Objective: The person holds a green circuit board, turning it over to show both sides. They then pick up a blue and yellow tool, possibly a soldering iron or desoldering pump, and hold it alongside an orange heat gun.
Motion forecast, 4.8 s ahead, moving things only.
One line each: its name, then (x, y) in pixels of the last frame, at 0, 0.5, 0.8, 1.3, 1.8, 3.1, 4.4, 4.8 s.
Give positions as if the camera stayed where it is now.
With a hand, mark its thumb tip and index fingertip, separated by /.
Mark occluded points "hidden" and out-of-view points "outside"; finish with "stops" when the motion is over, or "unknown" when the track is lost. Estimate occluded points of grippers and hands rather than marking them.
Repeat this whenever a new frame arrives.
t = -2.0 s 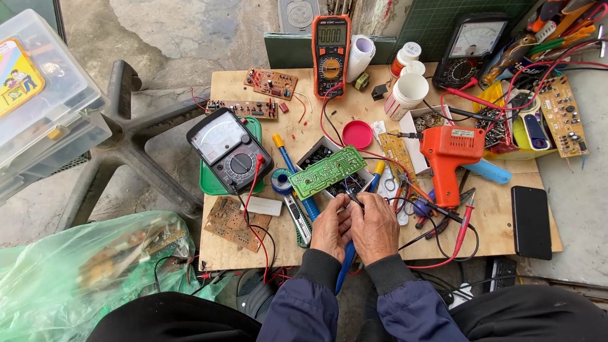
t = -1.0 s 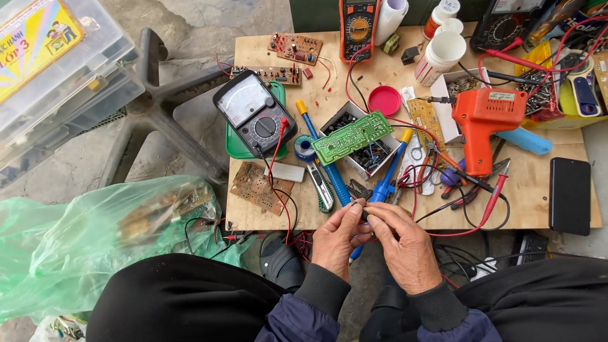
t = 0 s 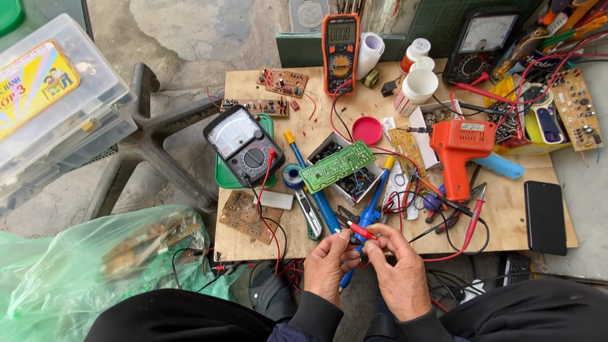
green and tan circuit board: (337, 166) (337, 166) (337, 166) (337, 166) (339, 165) (334, 184) (319, 193) (321, 193)
red and black alligator test clips: (360, 232) (357, 232) (356, 232) (342, 212) stops
left hand: (345, 234)/(350, 232) (345, 230)/(348, 237) (342, 229)/(348, 234) (309, 198)/(293, 180) (322, 191)/(301, 164) (306, 219)/(355, 219) (319, 228)/(341, 219) (314, 227)/(344, 218)
right hand: (367, 244)/(368, 228) (366, 245)/(364, 228) (365, 244)/(363, 227) (387, 225)/(412, 201) (381, 228)/(399, 204) (405, 231)/(405, 210) (370, 262)/(383, 225) (367, 260)/(378, 225)

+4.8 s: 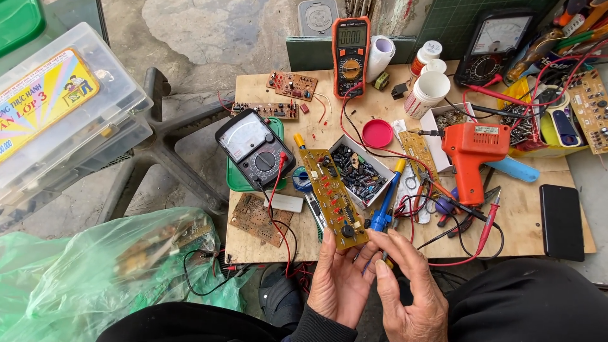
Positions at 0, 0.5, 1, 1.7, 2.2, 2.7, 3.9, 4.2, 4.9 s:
green and tan circuit board: (333, 198) (334, 198) (334, 199) (336, 199) (339, 199) (367, 214) (394, 207) (392, 210) (391, 214)
left hand: (326, 232)/(355, 223) (331, 235)/(352, 223) (328, 234)/(350, 219) (342, 239)/(359, 233) (340, 238)/(359, 227) (340, 252)/(390, 253) (351, 242)/(355, 249) (349, 237)/(355, 255) (351, 238)/(353, 256)
right hand: (381, 267)/(392, 231) (369, 266)/(372, 235) (369, 268)/(370, 237) (360, 275)/(356, 238) (381, 266)/(388, 226) (408, 133)/(396, 129) (423, 160)/(418, 162) (421, 165)/(415, 169) (416, 170)/(412, 177)

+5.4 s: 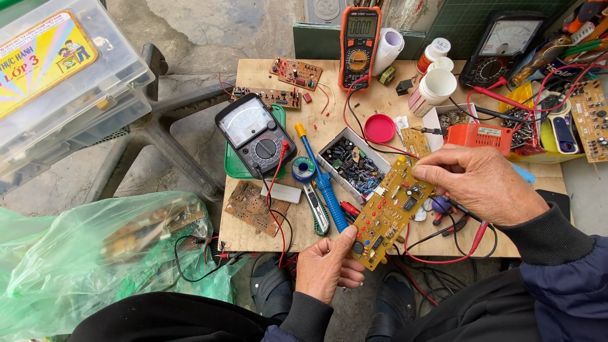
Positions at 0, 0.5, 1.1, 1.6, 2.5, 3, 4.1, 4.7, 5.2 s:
green and tan circuit board: (389, 213) (389, 212) (390, 202) (388, 202) (386, 204) (385, 205) (387, 196) (382, 194) (378, 194)
left hand: (353, 232)/(350, 257) (352, 232)/(348, 257) (354, 240)/(347, 234) (350, 236)/(338, 227) (337, 229)/(339, 229) (338, 229)/(341, 229) (333, 229)/(332, 223) (336, 229)/(317, 206) (334, 230)/(328, 217)
right hand: (418, 170)/(410, 175) (419, 170)/(412, 176) (427, 163)/(426, 175) (425, 165)/(425, 178) (424, 167)/(424, 180) (422, 168)/(423, 180) (429, 164)/(422, 157) (425, 166)/(416, 147) (416, 165)/(405, 156)

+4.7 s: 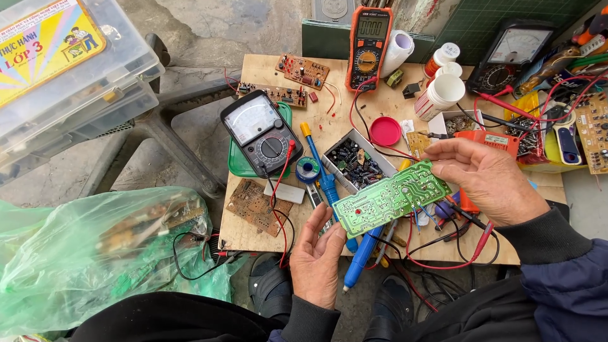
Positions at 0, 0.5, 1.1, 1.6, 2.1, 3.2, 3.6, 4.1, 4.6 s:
left hand: (343, 232)/(323, 208) (340, 233)/(333, 219) stops
right hand: (434, 171)/(426, 152) (425, 171)/(414, 161) (424, 170)/(418, 172) stops

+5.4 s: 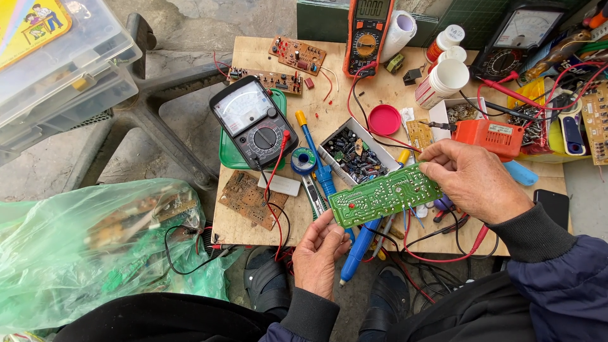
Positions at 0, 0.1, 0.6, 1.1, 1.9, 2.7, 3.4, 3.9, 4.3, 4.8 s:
green and tan circuit board: (385, 195) (385, 195) (382, 194) (386, 197) (384, 211) (380, 210) (384, 214) stops
left hand: (338, 229)/(331, 213) (339, 230)/(331, 213) (339, 230)/(330, 213) (383, 227)/(354, 180) (380, 243)/(355, 203) (373, 239)/(372, 218) (352, 224)/(366, 211) stops
right hand: (423, 167)/(420, 167) (422, 167)/(419, 168) (420, 168)/(418, 168) (416, 164)/(411, 163) (408, 165)/(402, 168) (407, 160)/(409, 173) (408, 159)/(408, 175) (408, 157)/(416, 180) stops

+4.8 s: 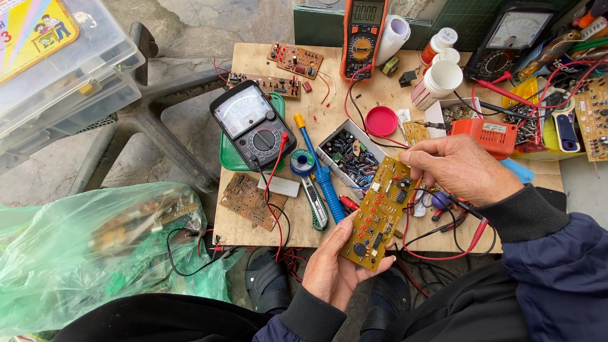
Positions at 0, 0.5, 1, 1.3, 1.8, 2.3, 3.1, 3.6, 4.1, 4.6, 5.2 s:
green and tan circuit board: (379, 213) (378, 203) (376, 200) (374, 200) (370, 197) (370, 193) (367, 190) (365, 191) (366, 191) (368, 191) (372, 192)
left hand: (345, 223)/(360, 210) (372, 240)/(366, 209) (373, 237)/(345, 196) (369, 234)/(340, 193) (363, 229)/(327, 189) (360, 229)/(314, 187) (360, 226)/(301, 187) (357, 223)/(305, 186) (358, 223)/(308, 186) (362, 226)/(312, 185) (364, 227)/(317, 186)
right hand: (402, 155)/(412, 177) (403, 156)/(403, 159) (405, 157)/(398, 150) (403, 156)/(397, 150) (403, 157)/(397, 150) (408, 152)/(402, 145) (407, 149)/(401, 142) (404, 151)/(398, 143) (404, 151)/(398, 144) (403, 151)/(397, 146) (404, 150)/(399, 151)

